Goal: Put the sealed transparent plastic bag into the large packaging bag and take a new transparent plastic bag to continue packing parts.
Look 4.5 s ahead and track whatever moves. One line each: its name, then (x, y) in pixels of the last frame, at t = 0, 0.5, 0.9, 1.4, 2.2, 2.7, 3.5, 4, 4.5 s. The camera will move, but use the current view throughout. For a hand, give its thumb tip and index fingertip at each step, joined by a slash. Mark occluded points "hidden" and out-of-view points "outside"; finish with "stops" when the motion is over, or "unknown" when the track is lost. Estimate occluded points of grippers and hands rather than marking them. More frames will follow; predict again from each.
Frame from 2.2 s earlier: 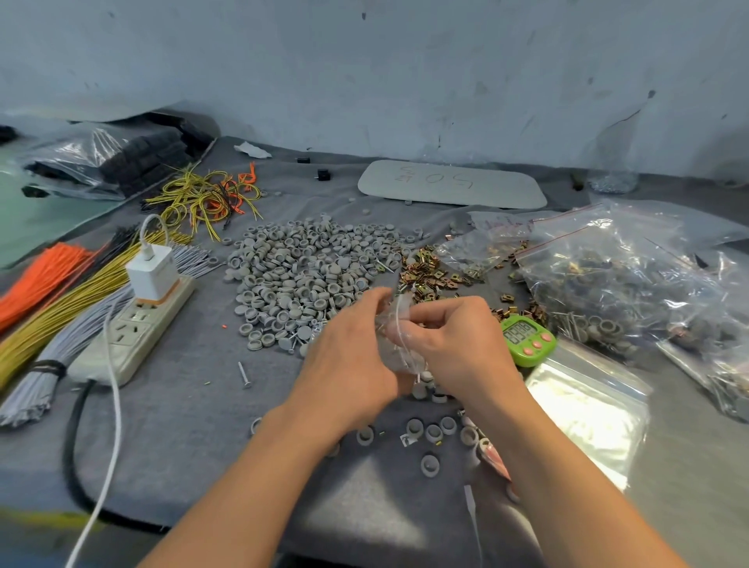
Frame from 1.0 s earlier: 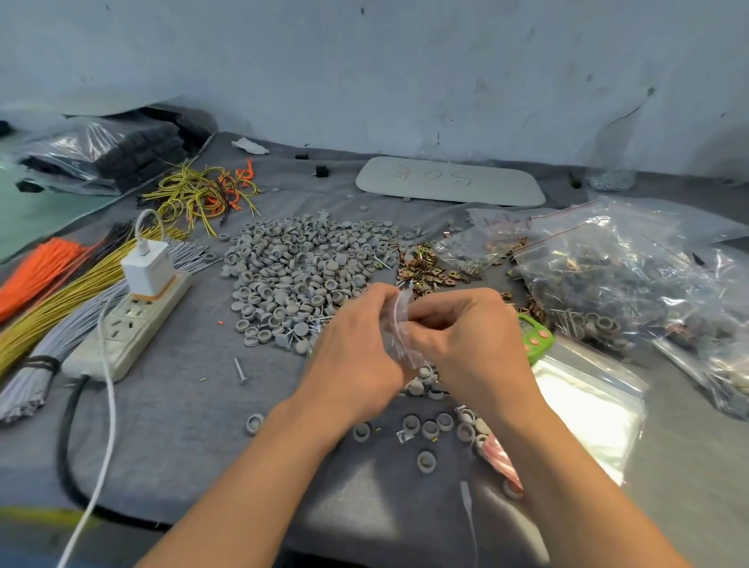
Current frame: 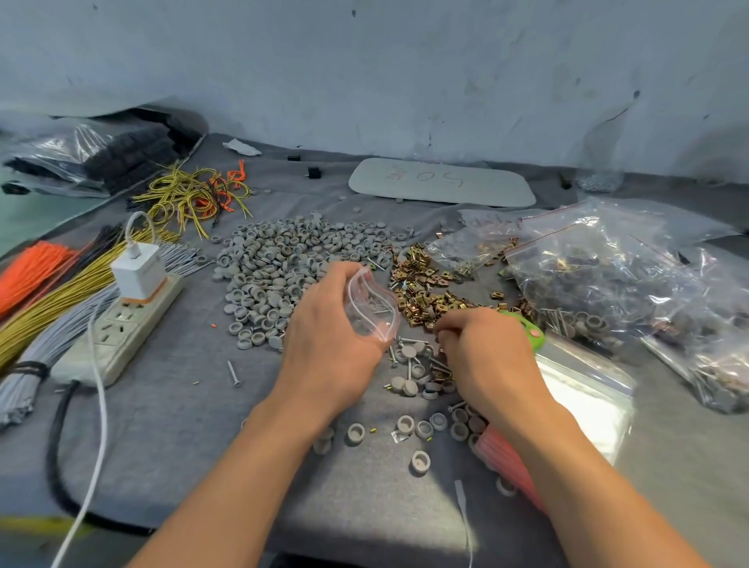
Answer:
small transparent zip bag: (372, 307) (371, 307) (378, 311) (400, 325) (398, 322) (390, 315) (400, 323) (412, 326) (412, 328)
left hand: (388, 328)/(373, 281) (388, 330)/(373, 282) (394, 332)/(380, 289) (425, 339)/(401, 299) (419, 343)/(403, 300) (409, 336)/(394, 292) (428, 352)/(406, 299) (437, 349)/(415, 299) (439, 351)/(416, 300)
right hand: (450, 333)/(431, 336) (463, 335)/(440, 330) (444, 367)/(429, 369) (433, 312)/(432, 302) (428, 309)/(421, 300) (457, 385)/(442, 382) (443, 303)/(435, 294) (481, 371)/(485, 375) (491, 360)/(479, 360)

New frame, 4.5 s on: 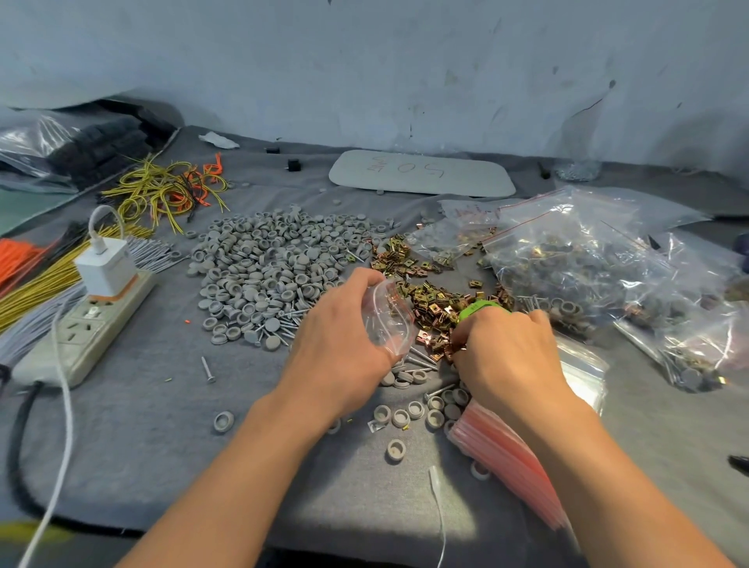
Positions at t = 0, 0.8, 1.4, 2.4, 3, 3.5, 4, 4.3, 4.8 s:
small transparent zip bag: (387, 317) (386, 317) (382, 320) (387, 318) (382, 319) (365, 314) (371, 320) (362, 315) (348, 293)
left hand: (414, 340)/(390, 289) (408, 338)/(388, 289) (401, 343)/(384, 287) (403, 340)/(387, 285) (400, 342)/(382, 287) (385, 348)/(373, 289) (394, 351)/(378, 287) (388, 345)/(376, 292) (388, 340)/(364, 262)
right hand: (467, 348)/(456, 348) (463, 320)/(439, 306) (453, 356)/(433, 354) (448, 320)/(430, 307) (439, 362)/(425, 360) (446, 355)/(439, 354) (390, 299)/(389, 303) (384, 303)/(372, 294) (393, 304)/(384, 284)

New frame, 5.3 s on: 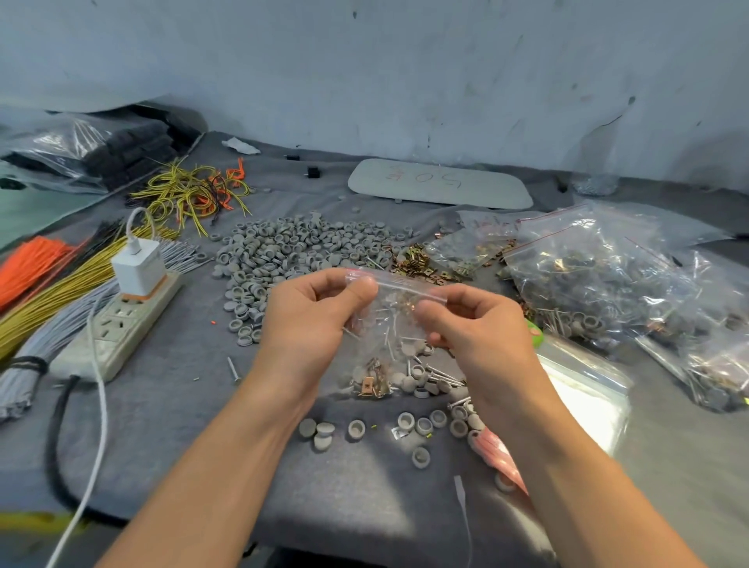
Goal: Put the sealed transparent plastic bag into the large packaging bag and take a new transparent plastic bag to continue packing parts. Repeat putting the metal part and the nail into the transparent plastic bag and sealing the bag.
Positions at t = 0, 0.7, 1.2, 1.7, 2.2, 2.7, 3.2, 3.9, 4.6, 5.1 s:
small transparent zip bag: (384, 334) (385, 346) (388, 348) (391, 320) (486, 275) (643, 255) stops
left hand: (370, 285)/(374, 285) (394, 304)/(398, 299) (374, 287)/(387, 287) (363, 259)/(391, 277) (453, 304)/(461, 315) (638, 308)/(543, 243) (592, 367)/(604, 338) (575, 438)/(577, 398) (552, 407)/(547, 412) (557, 435)/(542, 365)
right hand: (412, 307)/(415, 302) (398, 302)/(396, 306) (409, 301)/(410, 310) (390, 338)/(374, 334) (474, 329)/(466, 330) (649, 315)/(681, 286) (620, 365)/(592, 331) (581, 432)/(561, 394) (562, 439)/(567, 431) (611, 428)/(600, 431)

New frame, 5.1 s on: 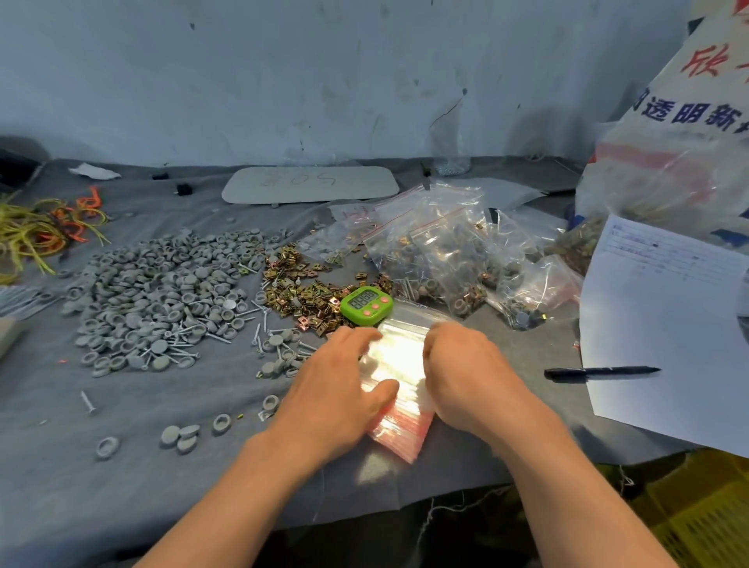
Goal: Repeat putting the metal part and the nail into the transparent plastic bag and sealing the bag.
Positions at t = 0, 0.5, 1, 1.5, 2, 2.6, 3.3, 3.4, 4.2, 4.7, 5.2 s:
small transparent zip bag: (407, 369) (413, 264) (300, 290) (238, 304) (185, 317) (206, 361) (186, 310) (173, 311) (152, 350) (175, 328) (166, 308)
left hand: (397, 378)/(382, 325) (387, 370)/(387, 341) (307, 317)/(303, 318) (202, 344)/(216, 337) (204, 352)/(206, 339) (188, 373)/(173, 374) (202, 347)/(217, 325) (207, 361)/(221, 326) (218, 352)/(241, 288) (234, 355)/(255, 289) (222, 400)/(241, 304)
right hand: (435, 361)/(429, 366) (434, 292)/(428, 292) (312, 339)/(306, 320) (227, 343)/(203, 338) (191, 328)/(187, 351) (231, 333)/(244, 367) (198, 349)/(169, 358) (188, 346)/(171, 339) (212, 350)/(200, 356) (203, 329)/(186, 330) (206, 346)/(172, 332)

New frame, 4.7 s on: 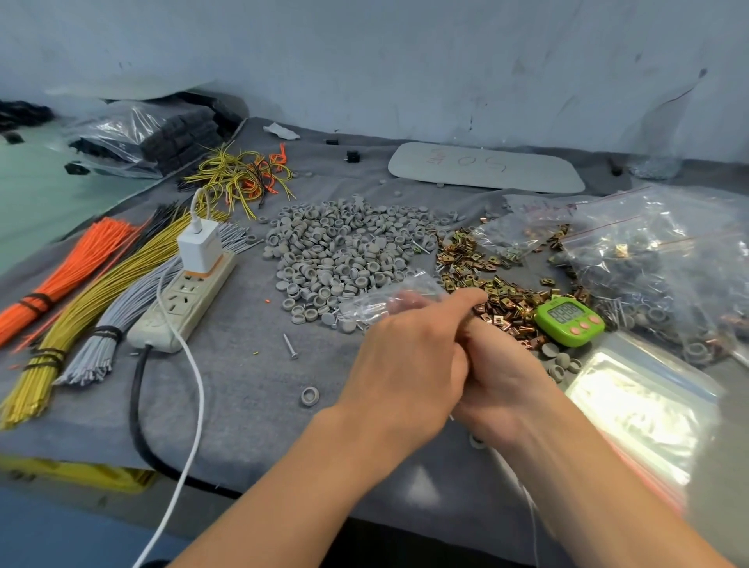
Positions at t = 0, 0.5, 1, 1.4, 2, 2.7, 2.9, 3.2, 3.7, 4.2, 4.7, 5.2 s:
small transparent zip bag: (392, 300) (387, 277) (430, 333) (306, 281) (286, 277) (336, 296) (367, 304) (366, 293) (316, 269) (348, 299) (363, 303) (330, 277)
left hand: (450, 344)/(489, 278) (421, 386)/(462, 290) (403, 344)/(432, 294) (289, 305)/(292, 238) (278, 300)/(263, 236) (335, 323)/(334, 261) (371, 323)/(377, 269) (378, 310)/(369, 271) (332, 294)/(310, 240) (352, 320)/(348, 264) (373, 323)/(381, 293) (354, 308)/(326, 248)
right hand: (417, 307)/(393, 302) (415, 326)/(389, 303) (410, 347)/(402, 317) (384, 314)/(388, 256) (362, 289)/(354, 277) (380, 291)/(375, 305) (366, 307)/(356, 312) (379, 272)/(363, 273) (404, 330)/(378, 323) (363, 288)/(359, 289) (356, 313)/(347, 327) (403, 309)/(380, 281)

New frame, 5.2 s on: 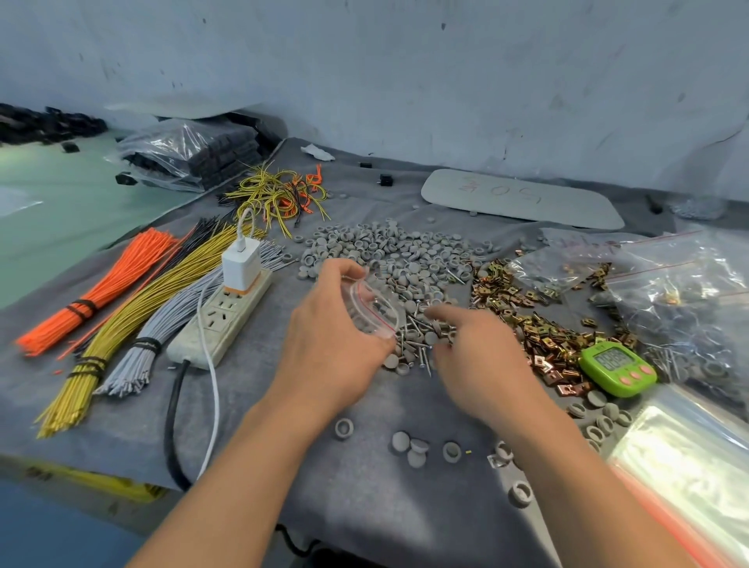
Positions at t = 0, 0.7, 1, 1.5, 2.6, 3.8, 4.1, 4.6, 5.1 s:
small transparent zip bag: (372, 307) (387, 325) (409, 332) (408, 321) (410, 335) (404, 331) (401, 316) (400, 326) (417, 327)
left hand: (393, 339)/(372, 278) (396, 347)/(387, 295) (428, 356)/(424, 310) (420, 343)/(409, 294) (424, 357)/(419, 304) (413, 357)/(417, 302) (408, 345)/(405, 293) (410, 346)/(408, 294) (430, 350)/(426, 297)
right hand: (441, 342)/(418, 312) (437, 324)/(431, 317) (399, 336)/(395, 326) (448, 375)/(413, 347) (446, 323)/(438, 311) (406, 331)/(398, 321) (447, 329)/(439, 336) (445, 308)/(437, 311) (508, 328)/(492, 327)

